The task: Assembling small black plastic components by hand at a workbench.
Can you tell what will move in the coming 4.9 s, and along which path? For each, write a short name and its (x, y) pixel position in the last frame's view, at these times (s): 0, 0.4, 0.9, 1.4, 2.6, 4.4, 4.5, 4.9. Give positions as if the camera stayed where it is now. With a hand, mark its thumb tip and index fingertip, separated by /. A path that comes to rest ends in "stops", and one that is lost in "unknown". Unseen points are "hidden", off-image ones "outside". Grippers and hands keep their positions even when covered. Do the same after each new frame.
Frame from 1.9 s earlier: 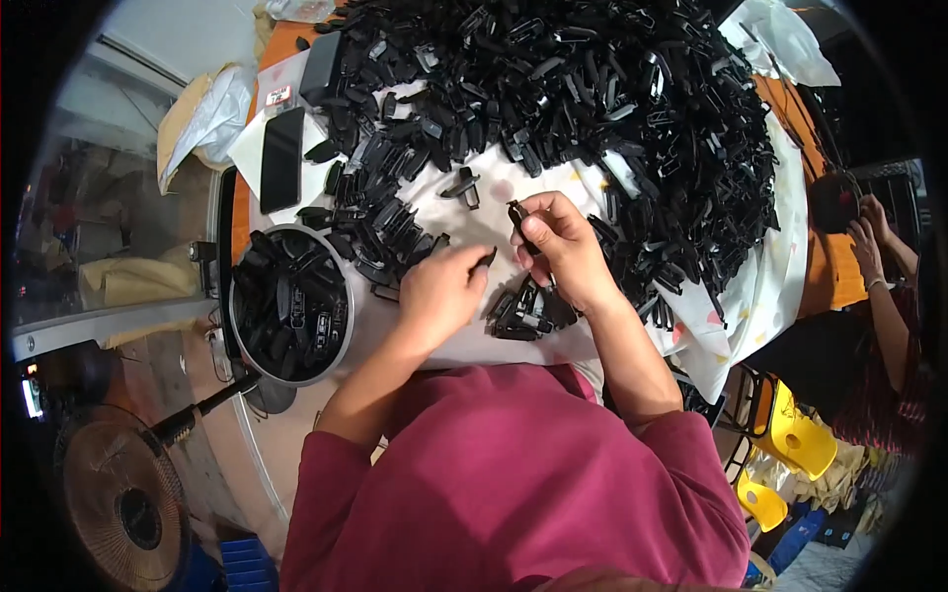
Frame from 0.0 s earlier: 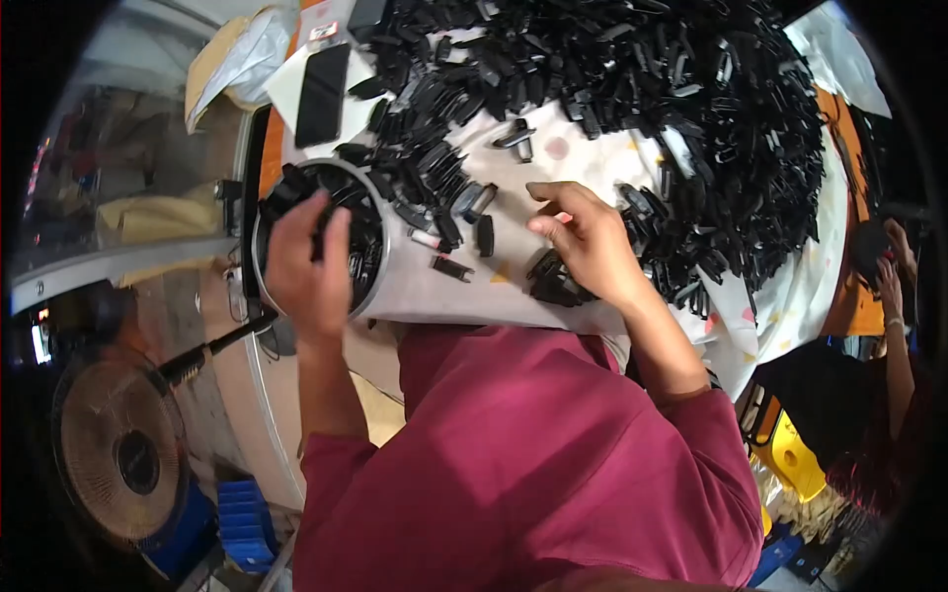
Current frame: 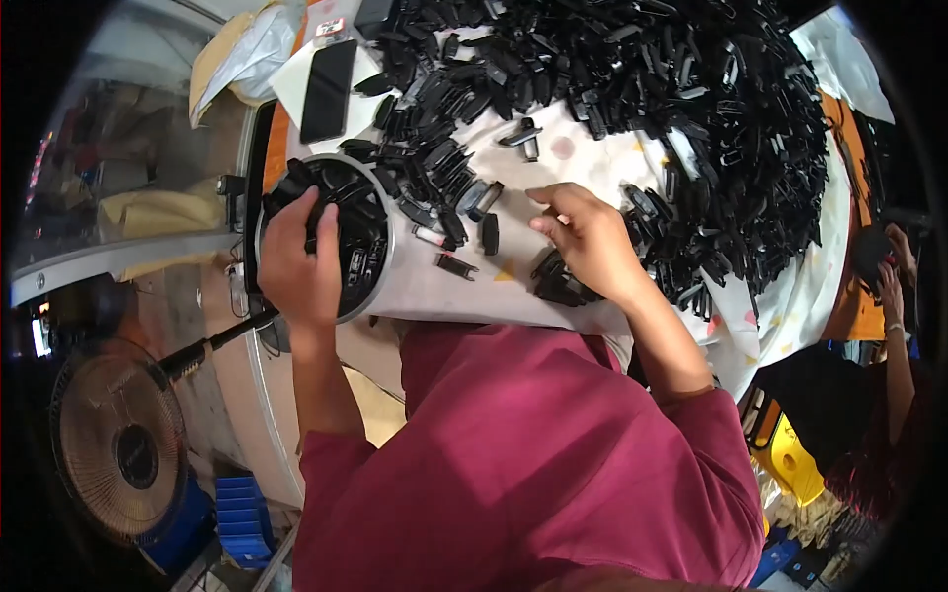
black plastic shell: (489, 234) (504, 238) (573, 172) (547, 214) (484, 245) (517, 233) (518, 232) (529, 228)
black plastic clip insert: (456, 266) (456, 266) (518, 230) (515, 216) hidden hidden hidden hidden
left hand: (331, 213)/(310, 190) (429, 217)/(427, 212) (529, 244)/(512, 229) (525, 235)/(512, 199) (458, 217)/(473, 208) (565, 246)/(553, 206) (564, 246)/(552, 207) (568, 236)/(566, 207)
right hand: (540, 223)/(534, 201) (514, 238)/(495, 222) (562, 184)/(564, 143) (545, 238)/(539, 199) (576, 235)/(581, 214) (605, 241)/(600, 202) (606, 243)/(599, 205) (592, 253)/(593, 217)

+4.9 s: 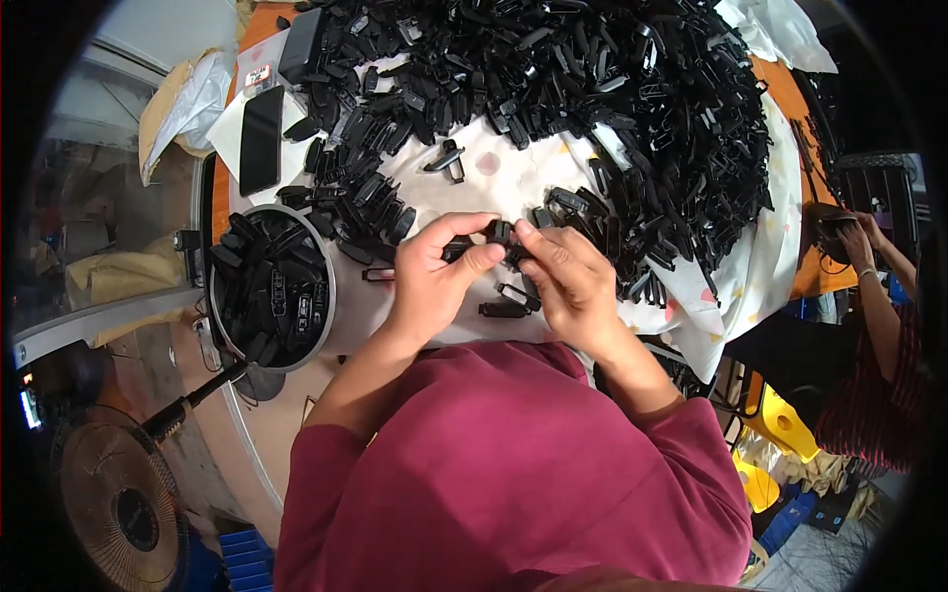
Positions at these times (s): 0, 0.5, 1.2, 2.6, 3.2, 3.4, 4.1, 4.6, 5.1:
black plastic shell: (455, 249) (442, 223) hidden hidden hidden hidden hidden hidden hidden
black plastic clip insert: (501, 234) (482, 250) (472, 220) hidden hidden hidden hidden hidden hidden
black plastic shell: hidden hidden (564, 170) (513, 241) hidden hidden hidden hidden hidden
black clip with shiny frame: (518, 296) (518, 296) (518, 296) (518, 296) (520, 289) (509, 289) (572, 244) (568, 220) (550, 222)
left hand: (497, 249)/(493, 221) (450, 193)/(461, 193) (488, 239)/(463, 219) (490, 234)/(502, 217) (498, 305)/(496, 291) (489, 320)/(489, 305) (498, 256)/(506, 235) (528, 242)/(517, 220) (523, 252)/(528, 209)
right hand: (526, 262)/(518, 227) (520, 218)/(527, 193) (564, 168)/(566, 142) (510, 261)/(521, 233) (545, 288)/(542, 280) (527, 310)/(528, 300) (572, 250)/(578, 241) (566, 237)/(574, 210) (563, 254)/(567, 216)

